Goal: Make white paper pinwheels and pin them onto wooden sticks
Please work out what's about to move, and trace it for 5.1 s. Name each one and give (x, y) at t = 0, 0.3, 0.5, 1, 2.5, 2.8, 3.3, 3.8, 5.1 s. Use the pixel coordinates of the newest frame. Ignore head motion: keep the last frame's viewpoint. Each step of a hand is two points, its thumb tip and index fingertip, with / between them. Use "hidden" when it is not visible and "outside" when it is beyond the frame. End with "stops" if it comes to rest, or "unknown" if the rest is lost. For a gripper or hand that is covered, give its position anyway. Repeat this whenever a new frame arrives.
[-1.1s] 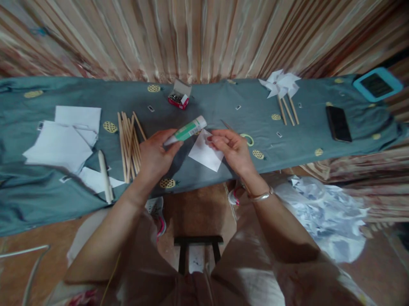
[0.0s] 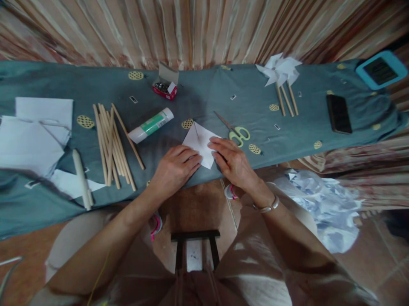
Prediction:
white pinwheel paper: (201, 145) (202, 145) (201, 143) (200, 139) (199, 136) (198, 136) (198, 136) (197, 137) (194, 147)
right hand: (214, 154)/(205, 147) (216, 157)/(206, 149) (211, 161)/(206, 154) (206, 156)/(205, 157) (205, 154)/(205, 155) (205, 155)/(201, 149) (207, 157)/(197, 150) (212, 154)/(200, 141) (214, 162)/(203, 155)

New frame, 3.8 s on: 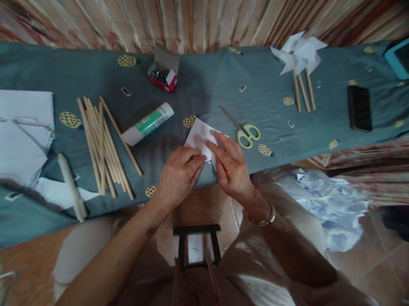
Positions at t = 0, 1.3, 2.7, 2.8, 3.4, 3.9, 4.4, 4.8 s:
white pinwheel paper: (204, 144) (199, 154) stops
left hand: (203, 163)/(207, 160) (201, 174)/(202, 170) (202, 179)/(206, 174) (202, 179)/(206, 174) (201, 177)/(205, 174) (201, 177)/(206, 174) (202, 176)/(203, 175) (192, 170)/(196, 167)
right hand: (218, 157)/(205, 143) (220, 166)/(207, 157) (206, 165)/(204, 166) (206, 166)/(204, 165) (206, 166)/(201, 162) (208, 167)/(199, 163) (205, 169)/(194, 163) (225, 157)/(212, 146)

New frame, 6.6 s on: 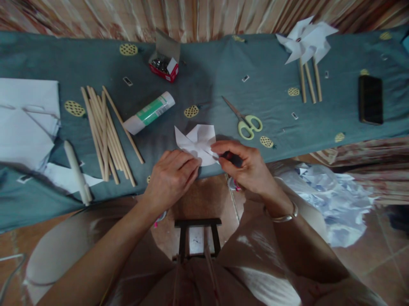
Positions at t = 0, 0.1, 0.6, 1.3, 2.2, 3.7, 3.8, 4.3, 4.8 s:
left hand: (198, 167)/(199, 164) (198, 168)/(199, 165) (201, 166)/(201, 165) (201, 173)/(207, 166) (204, 171)/(209, 169) (204, 170)/(207, 167) (204, 170)/(207, 167) (203, 169)/(206, 168) (189, 158)/(195, 154)
right hand: (219, 160)/(210, 153) (217, 161)/(209, 156) (225, 155)/(212, 152) (212, 162)/(210, 164) (214, 160)/(209, 160) (218, 163)/(202, 155) (218, 163)/(202, 154) (209, 163)/(199, 155) (230, 152)/(218, 146)

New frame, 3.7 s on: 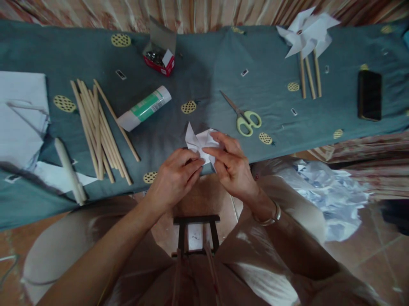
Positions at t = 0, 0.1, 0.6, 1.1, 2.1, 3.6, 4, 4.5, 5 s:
white pinwheel paper: (201, 148) (201, 148) (201, 147) (198, 143) (192, 144) (202, 149) stops
left hand: (202, 168)/(205, 164) (202, 167)/(205, 165) (201, 167)/(204, 165) (186, 156)/(192, 152) (196, 163)/(198, 161) (202, 171)/(206, 167) stops
right hand: (216, 160)/(200, 153) (216, 160)/(200, 152) (207, 161)/(197, 153) (228, 149)/(216, 143) (221, 155)/(210, 151) (208, 157)/(206, 157) (209, 157)/(206, 158) (208, 156)/(205, 158) (209, 161)/(202, 158)

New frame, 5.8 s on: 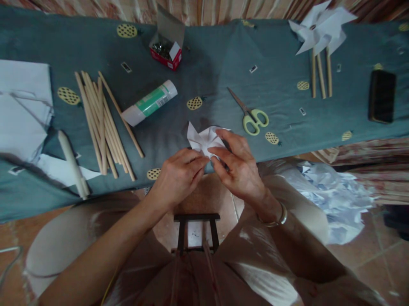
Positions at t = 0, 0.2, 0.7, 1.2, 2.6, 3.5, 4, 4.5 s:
white pinwheel paper: (204, 146) (204, 146) (204, 146) (203, 144) (186, 140) (202, 137) stops
left hand: (204, 165)/(209, 163) (204, 165)/(209, 163) (204, 165)/(209, 164) (192, 156)/(197, 155) (195, 152)/(186, 131) (204, 146)/(196, 128) (208, 147)/(198, 128) (207, 145)/(198, 130)
right hand: (213, 158)/(202, 151) (213, 160)/(202, 149) (213, 162)/(202, 150) (210, 164)/(199, 153) (198, 164)/(185, 148) (207, 146)/(214, 120) (206, 146)/(213, 122) (207, 147)/(212, 124)

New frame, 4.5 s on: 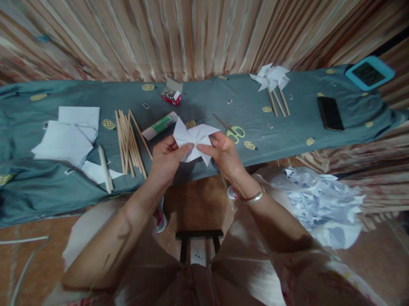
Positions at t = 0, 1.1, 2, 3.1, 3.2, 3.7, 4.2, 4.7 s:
right hand: (195, 144)/(200, 134) (194, 149)/(195, 148) (196, 149)/(196, 151) (198, 147)/(199, 150) (197, 146)/(199, 150) (199, 147)/(200, 150) (210, 136)/(213, 130) (199, 140)/(207, 127)

